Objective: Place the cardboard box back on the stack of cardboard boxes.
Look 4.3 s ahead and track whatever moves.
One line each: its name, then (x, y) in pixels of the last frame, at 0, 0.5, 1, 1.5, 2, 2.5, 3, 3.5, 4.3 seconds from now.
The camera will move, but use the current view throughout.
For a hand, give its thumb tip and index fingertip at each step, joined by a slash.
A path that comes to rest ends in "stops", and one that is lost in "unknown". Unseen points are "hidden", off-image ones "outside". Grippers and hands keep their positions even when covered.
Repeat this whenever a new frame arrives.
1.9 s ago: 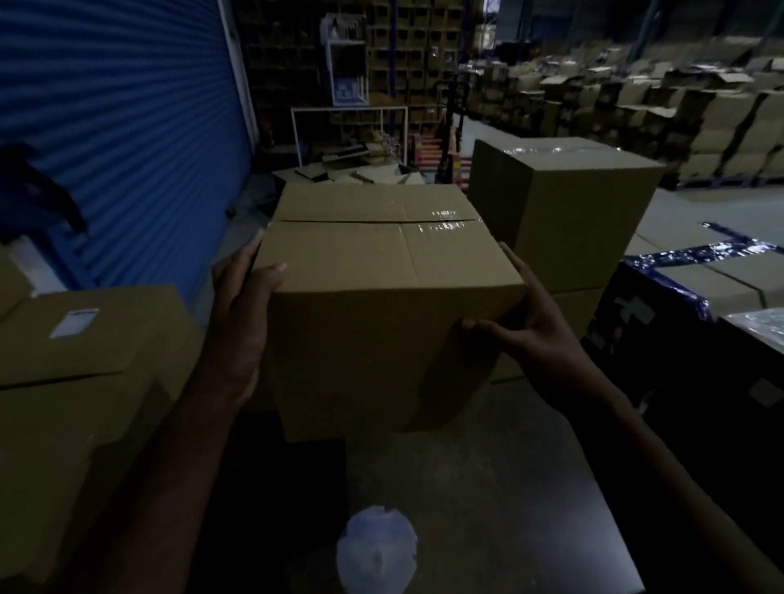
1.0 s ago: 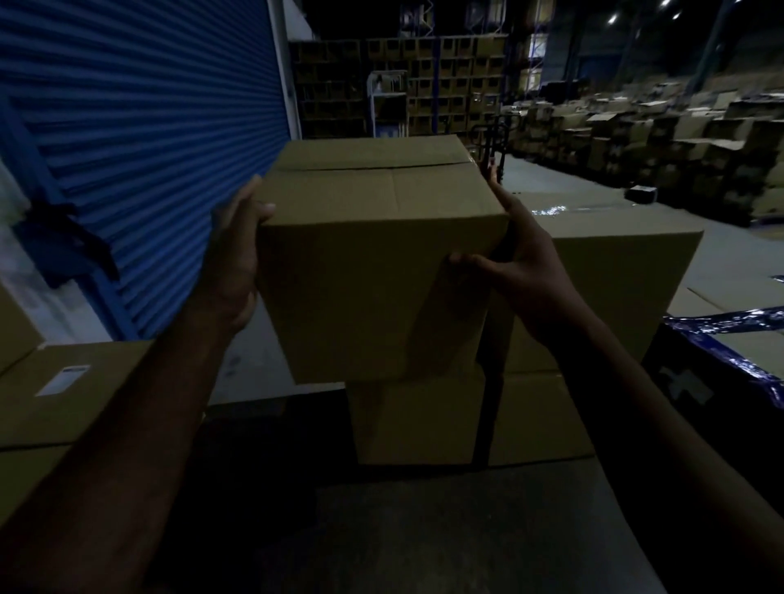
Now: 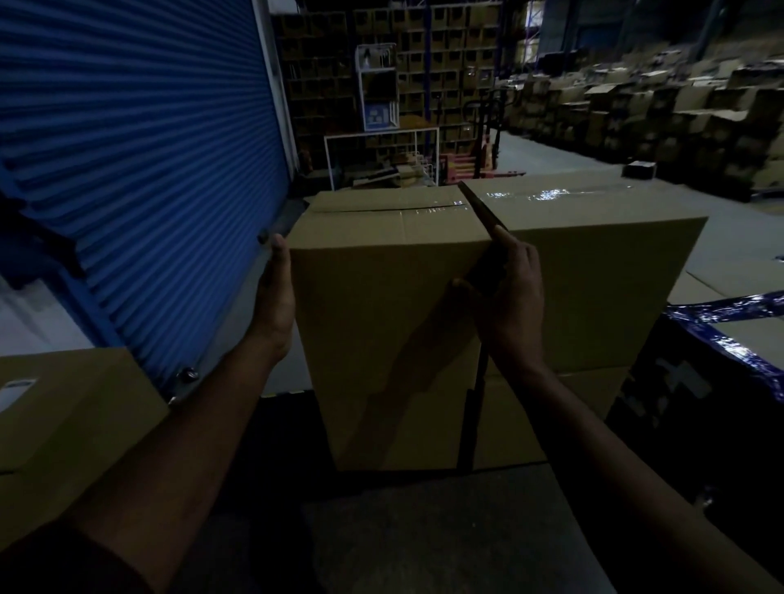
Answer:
small cardboard box: (24, 502) (24, 502) (24, 502) (24, 502) (24, 502) (24, 502) (24, 502) (24, 502) outside
left hand: (276, 235)/(279, 233) (263, 248)/(278, 248) (292, 344)/(311, 353) (298, 380)/(316, 381) (327, 397)/(321, 399) (335, 418)/(320, 413) (261, 492)/(233, 453) outside outside
right hand: (460, 284)/(498, 230) (455, 309)/(486, 267) (433, 437)/(459, 405) (437, 429)/(463, 405) (441, 438)/(443, 423) (438, 448)/(442, 427) (320, 526)/(326, 477) outside outside

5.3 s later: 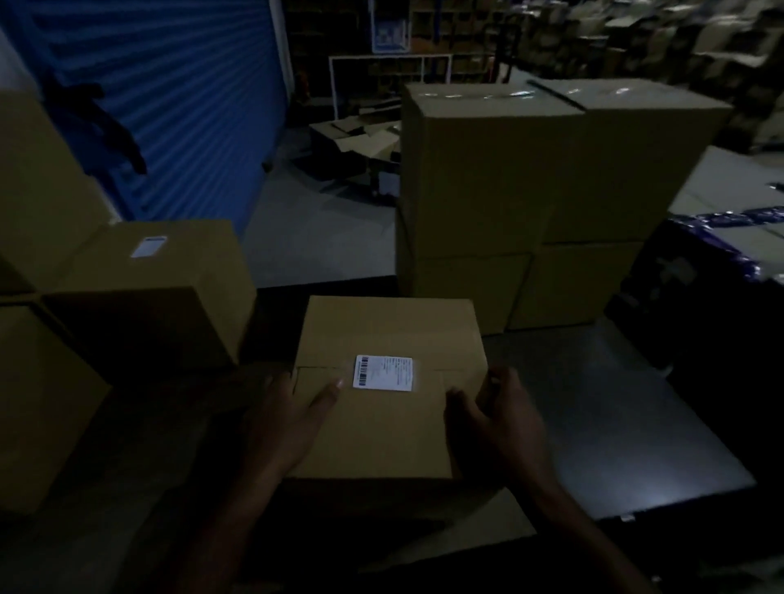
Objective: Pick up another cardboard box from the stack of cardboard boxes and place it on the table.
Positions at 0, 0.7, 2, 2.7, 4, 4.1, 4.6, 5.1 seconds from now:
small cardboard box: (390, 404) (541, 373) (612, 383) stops
white barcode label: (383, 374) (383, 374) (624, 341) (617, 344) stops
left hand: (340, 376)/(313, 375) (510, 338)/(475, 314) (632, 354)/(566, 295) (636, 352)/(568, 293) (639, 348)/(569, 293) stops
right hand: (453, 388)/(484, 369) (613, 382)/(627, 367) (645, 376)/(655, 356) (632, 359)/(643, 350) (625, 348)/(632, 327) (621, 348)/(628, 330) (623, 339)/(627, 319) (629, 352)/(638, 326)

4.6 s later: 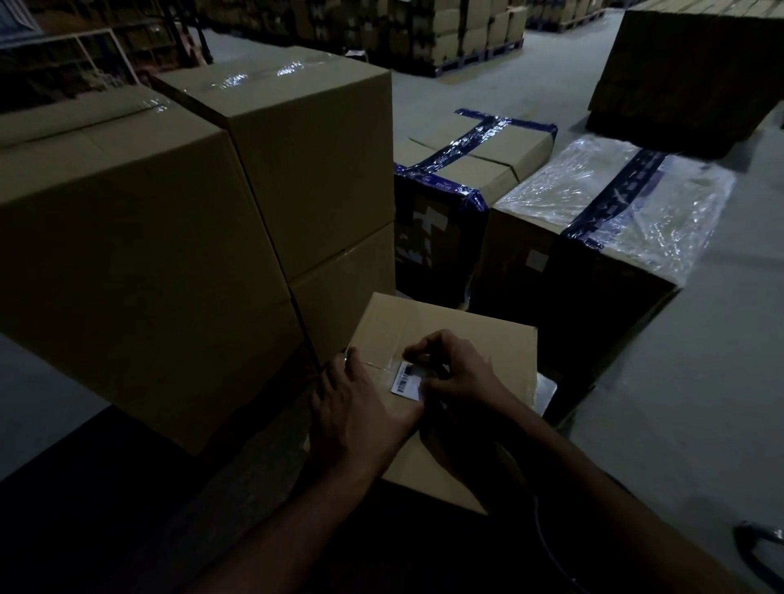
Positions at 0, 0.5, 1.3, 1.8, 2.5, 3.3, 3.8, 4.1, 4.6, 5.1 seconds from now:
small cardboard box: (432, 402) (431, 402) (433, 421) (441, 425) (448, 432) stops
white barcode label: (412, 382) (412, 382) (432, 406) (434, 404) (439, 408) (443, 410) stops
left hand: (430, 385)/(349, 342) (434, 387)/(347, 342) (404, 412)/(326, 370) (432, 393)/(362, 338) (436, 394)/(383, 311) (445, 398)/(378, 331) stops
right hand: (419, 384)/(413, 353) (432, 381)/(427, 350) (464, 406)/(454, 397) (462, 407)/(456, 388) (469, 433)/(466, 420) (462, 408)/(464, 396) (464, 403)/(463, 390) (466, 402)/(468, 390) (469, 399)/(474, 385) (478, 402)/(484, 392)

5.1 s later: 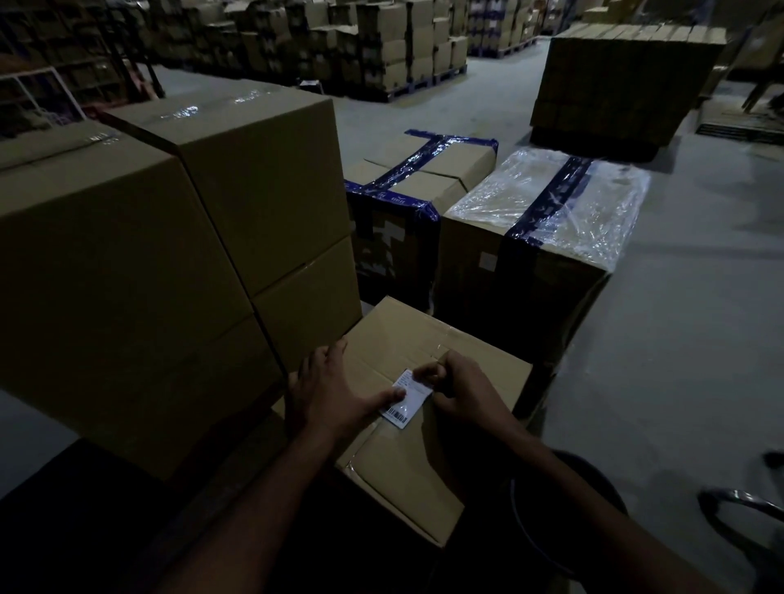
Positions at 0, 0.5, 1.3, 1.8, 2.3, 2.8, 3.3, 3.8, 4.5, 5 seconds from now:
small cardboard box: (408, 418) (407, 418) (406, 415) (390, 409) (389, 407) (388, 408) (394, 409) (399, 416) stops
left hand: (404, 387)/(342, 336) (403, 386)/(342, 336) (403, 385)/(341, 334) (365, 406)/(292, 377) (391, 398)/(315, 354) (390, 397)/(314, 358) (397, 378)/(356, 308) (396, 395)/(315, 341) stops
right hand: (436, 389)/(438, 377) (440, 400)/(433, 384) (439, 418)/(438, 399) (416, 383)/(415, 363) (404, 386)/(408, 368) (404, 388)/(411, 372) (406, 416)/(419, 406) (410, 384)/(412, 372) (415, 397)/(420, 377) (422, 404)/(426, 390)

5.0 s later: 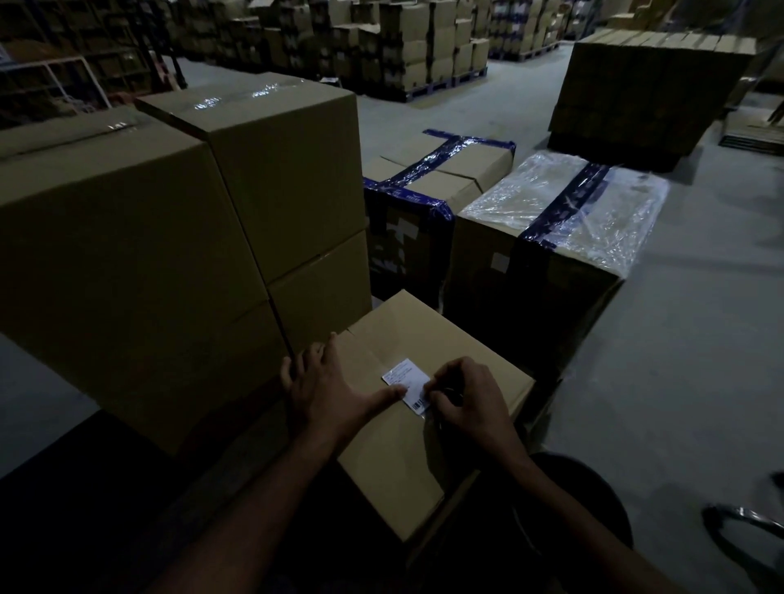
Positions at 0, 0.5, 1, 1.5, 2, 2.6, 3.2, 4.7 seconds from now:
white barcode label: (409, 386) (412, 386) (412, 387) (411, 386) (412, 387) (413, 387) (411, 387) (395, 377)
left hand: (406, 386)/(328, 333) (404, 381)/(329, 334) (404, 382)/(329, 335) (397, 372)/(330, 338) (390, 364)/(330, 339) (391, 364)/(331, 338) (385, 361)/(329, 338) (353, 358)/(331, 337)
right hand: (431, 395)/(435, 381) (439, 401)/(446, 382) (436, 405)/(444, 387) (440, 382)/(447, 372) (435, 412)/(445, 395) (449, 387)/(448, 377) (430, 395)/(445, 389) (412, 377)/(411, 383)

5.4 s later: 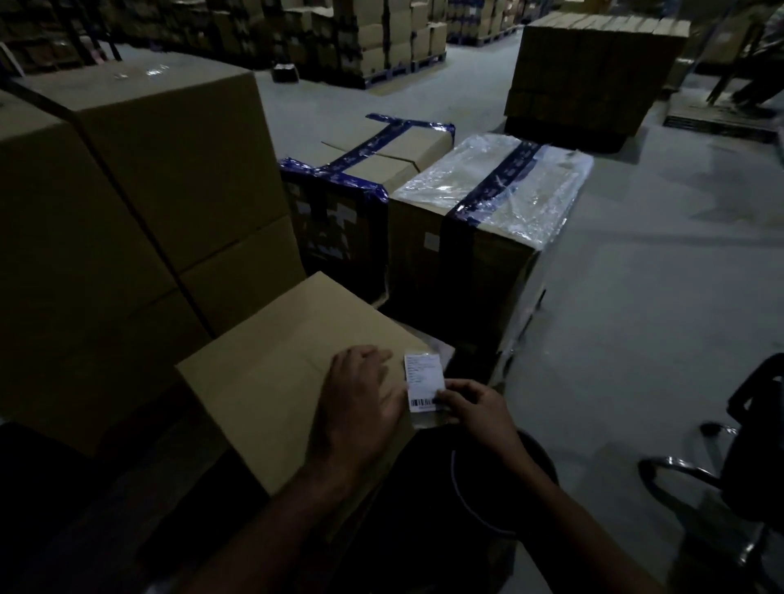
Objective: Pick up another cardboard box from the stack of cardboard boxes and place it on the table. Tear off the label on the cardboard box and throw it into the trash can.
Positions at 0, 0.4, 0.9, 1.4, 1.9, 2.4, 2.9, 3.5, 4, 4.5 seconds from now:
small cardboard box: (306, 386) (307, 400) (307, 400) (307, 400) (314, 399) (215, 505) outside outside outside outside
white barcode label: (425, 382) (513, 431) (517, 455) hidden hidden hidden hidden hidden hidden hidden
left hand: (402, 383)/(390, 357) (518, 443)/(510, 418) (519, 448)/(504, 419) (489, 366)/(472, 345) (292, 427)/(224, 417) (145, 586)/(45, 592) outside outside outside outside
right hand: (437, 393)/(437, 390) (522, 454)/(521, 458) (530, 470)/(538, 476) (473, 374)/(468, 367) (376, 357)/(376, 324) (267, 480)/(280, 412) outside outside outside outside

